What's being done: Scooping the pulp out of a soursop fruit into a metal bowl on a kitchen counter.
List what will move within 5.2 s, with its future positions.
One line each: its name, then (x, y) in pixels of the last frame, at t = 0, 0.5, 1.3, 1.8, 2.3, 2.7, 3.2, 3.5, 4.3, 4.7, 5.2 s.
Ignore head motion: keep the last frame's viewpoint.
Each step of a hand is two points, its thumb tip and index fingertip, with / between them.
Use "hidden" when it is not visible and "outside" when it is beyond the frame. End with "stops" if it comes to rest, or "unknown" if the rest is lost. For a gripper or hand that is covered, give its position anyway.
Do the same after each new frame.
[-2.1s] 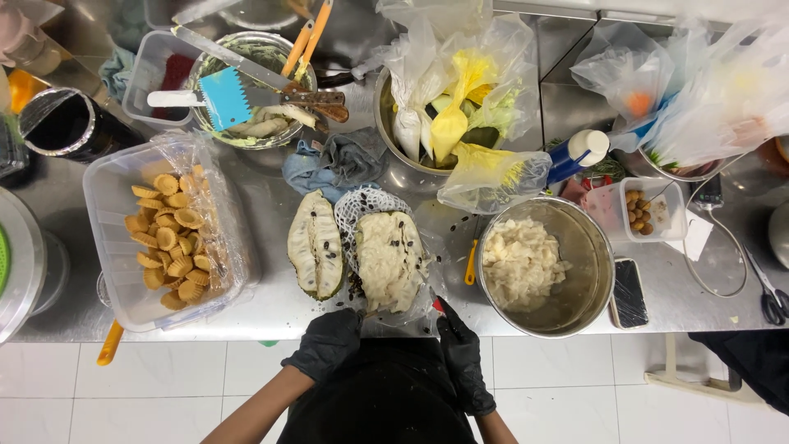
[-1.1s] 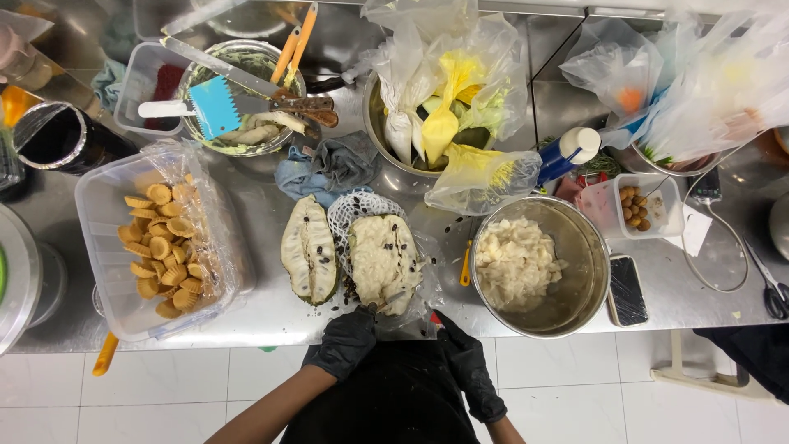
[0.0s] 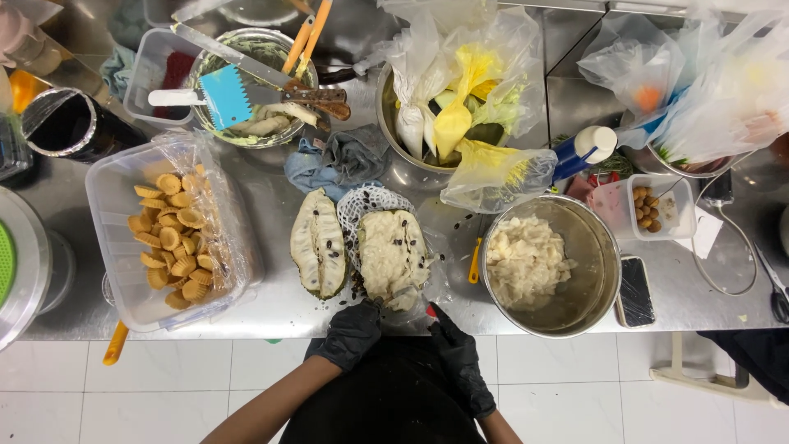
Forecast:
small red-handled knife: (430, 310) (425, 317) (380, 277) (390, 275) stops
wooden-handled knife: (393, 298) (384, 306) (364, 272) stops
left hand: (374, 319)/(374, 315) (369, 331)/(369, 326) (278, 311)/(265, 310) (315, 311)/(310, 295) (388, 289)/(391, 273) (387, 275)/(389, 259) (347, 258)/(360, 235) (352, 253)/(363, 231) (371, 264)/(376, 253) (373, 257)/(374, 250) (369, 214)/(371, 210)
right hand: (433, 335)/(437, 307) (434, 340)/(434, 311) (386, 307)/(386, 270) (379, 315)/(379, 275) (405, 304)/(399, 289) (434, 303)/(431, 286) (529, 281)/(530, 263) (427, 270)/(423, 253) (394, 261)/(391, 250) (418, 244)/(414, 237) (405, 232)/(403, 224)

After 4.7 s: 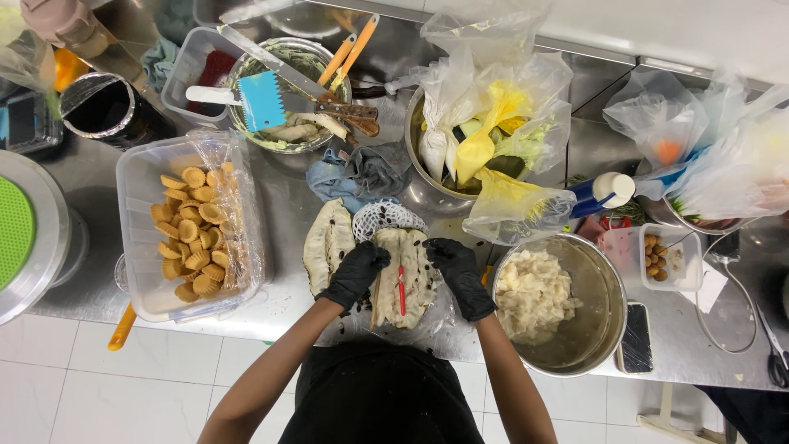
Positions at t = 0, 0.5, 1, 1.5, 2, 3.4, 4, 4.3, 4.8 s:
small red-handled knife: (401, 282) (401, 282) (401, 282) (402, 290) (450, 301) (434, 313) (450, 309) (445, 307) (409, 300)
wooden-handled knife: (376, 296) (376, 296) (376, 296) (376, 296) (385, 268) (400, 299) (414, 292) (400, 275) (376, 292)
left hand: (383, 262)/(385, 255) (385, 220)/(388, 216) (411, 258)/(400, 251) (402, 297)/(388, 307) (387, 303)/(368, 299) (362, 329)/(364, 316) (377, 319)/(381, 310) (366, 308)/(370, 293) (350, 324)/(348, 318)
right hand: (430, 256)/(426, 248) (418, 242)/(417, 233) (432, 265)/(431, 253) (447, 278)/(447, 261) (450, 319)/(446, 301) (431, 328)/(426, 317) (435, 323)/(430, 322) (441, 321)/(440, 304) (407, 312)/(402, 298)

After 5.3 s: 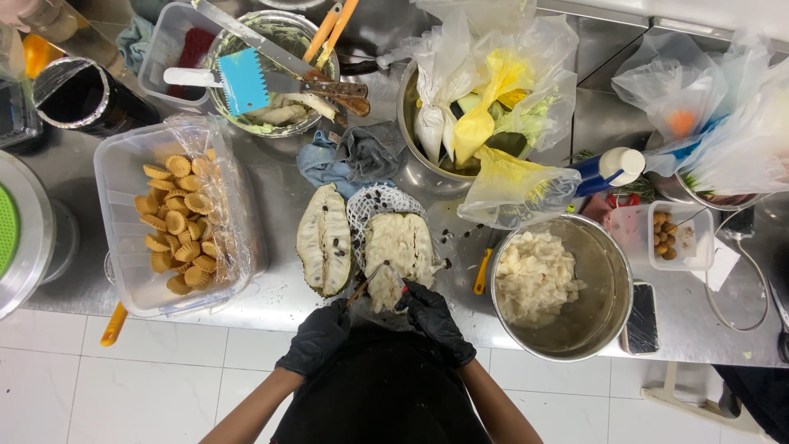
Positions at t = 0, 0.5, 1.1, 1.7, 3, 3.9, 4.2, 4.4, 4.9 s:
small red-handled knife: (404, 289) (404, 284) (384, 291) (434, 287) (431, 288) (446, 285) (440, 269) stops
wooden-handled knife: (365, 284) (352, 291) (341, 288) (374, 277) (392, 281) (395, 266) stops
left hand: (346, 317)/(345, 305) (338, 316)/(337, 307) (331, 320)/(329, 304) (364, 303)/(363, 298) (376, 308)/(375, 302) (377, 296)/(383, 275) (385, 290)/(386, 278) (380, 293)/(385, 273) (380, 296)/(384, 274)
right hand: (407, 297)/(401, 284) (405, 295)/(401, 275) (387, 302)/(384, 282) (430, 304)/(431, 278) (437, 299)/(432, 281) (448, 292)/(444, 276) (442, 276)/(440, 263) stops

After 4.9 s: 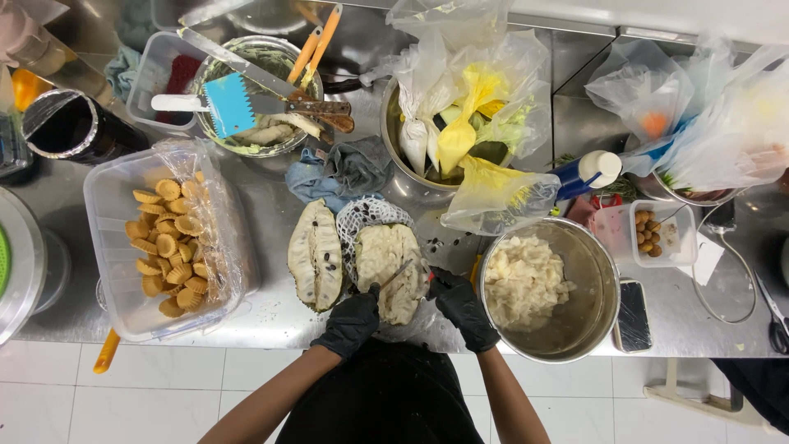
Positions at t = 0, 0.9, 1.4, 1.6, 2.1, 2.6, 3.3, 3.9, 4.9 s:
wooden-handled knife: (390, 280) (390, 281) (384, 278) (380, 278) (385, 269) (388, 271) (400, 267) (391, 269) (391, 271)
left hand: (372, 308)/(375, 286) (372, 307)/(375, 288) (367, 302)/(370, 289) (363, 298)/(361, 303) (373, 291)/(371, 284) (373, 295)/(372, 290) (390, 292)/(390, 280) (376, 295)/(376, 277) (377, 294)/(378, 276)
right hand: (434, 288)/(426, 270) (432, 290)/(425, 282) (426, 292)/(422, 280) (421, 292)/(418, 280) (423, 288)/(419, 273) (426, 285)/(421, 273) (438, 278)/(426, 271) (427, 282)/(426, 264) (425, 275)/(418, 269)

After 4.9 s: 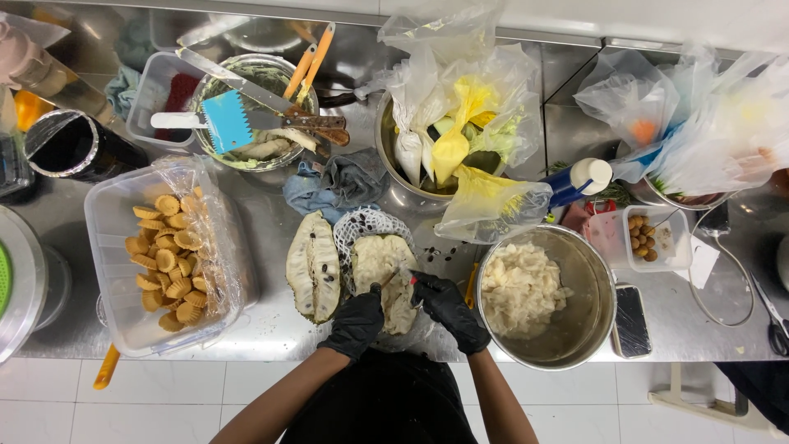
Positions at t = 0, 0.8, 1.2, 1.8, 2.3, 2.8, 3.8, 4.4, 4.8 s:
small red-handled knife: (413, 280) (417, 279) (420, 277) (416, 279) (401, 279) (421, 284) (414, 306) (421, 298) (419, 295)
wooden-handled knife: (387, 280) (390, 279) (387, 278) (388, 280) (385, 284) (376, 281) (383, 297) stops
left hand: (374, 303)/(374, 286) (375, 300)/(374, 294) (373, 303)/(374, 288) (375, 300)/(374, 294) (371, 307)/(372, 289) (362, 305)/(363, 293) (373, 319)/(372, 299) stops
right hand: (420, 283)/(413, 277) (417, 286)/(412, 287) (417, 288)/(414, 271) (419, 283)/(416, 270) (405, 285)/(399, 273) (418, 297)/(418, 278) (425, 306)/(415, 296) (423, 302)/(419, 291) (419, 299)/(417, 290)

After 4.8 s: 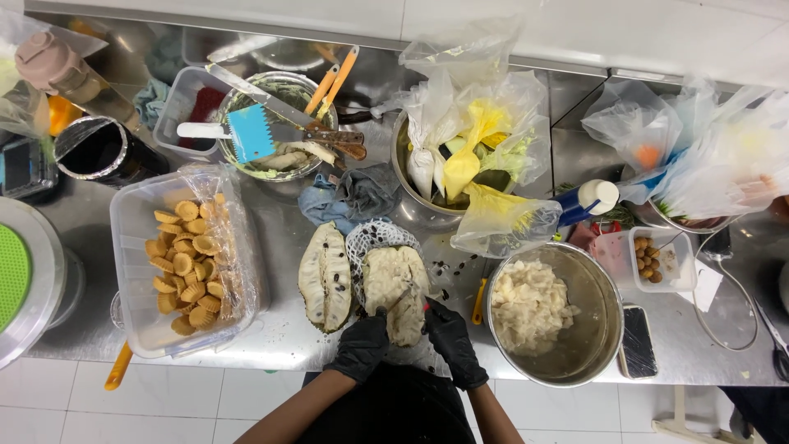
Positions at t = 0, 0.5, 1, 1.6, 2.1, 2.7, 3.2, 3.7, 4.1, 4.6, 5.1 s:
small red-handled knife: (427, 306) (411, 311) (420, 312) (406, 311) (415, 304) (400, 318) (395, 313) (388, 310) (415, 295) stops
wooden-handled knife: (393, 305) (389, 310) (388, 308) (387, 308) (389, 306) (381, 316) (382, 315) (379, 317) (391, 304) stops
left hand: (381, 328)/(381, 311) (380, 328)/(380, 313) (378, 331)/(379, 310) (377, 329)/(378, 313) (377, 332)/(377, 313) (378, 332)/(378, 320) (379, 330)/(380, 319) (382, 335)/(380, 332) (382, 328)/(382, 310) stops
right hand: (427, 310)/(425, 301) (415, 319)/(407, 308) (418, 319)/(415, 304) (408, 319)/(403, 303) (413, 311)/(410, 301) (401, 329)/(396, 316) (401, 319)/(398, 307) (390, 323)/(387, 307) (419, 300)/(416, 286) (423, 304)/(419, 294) (421, 302)/(417, 295)

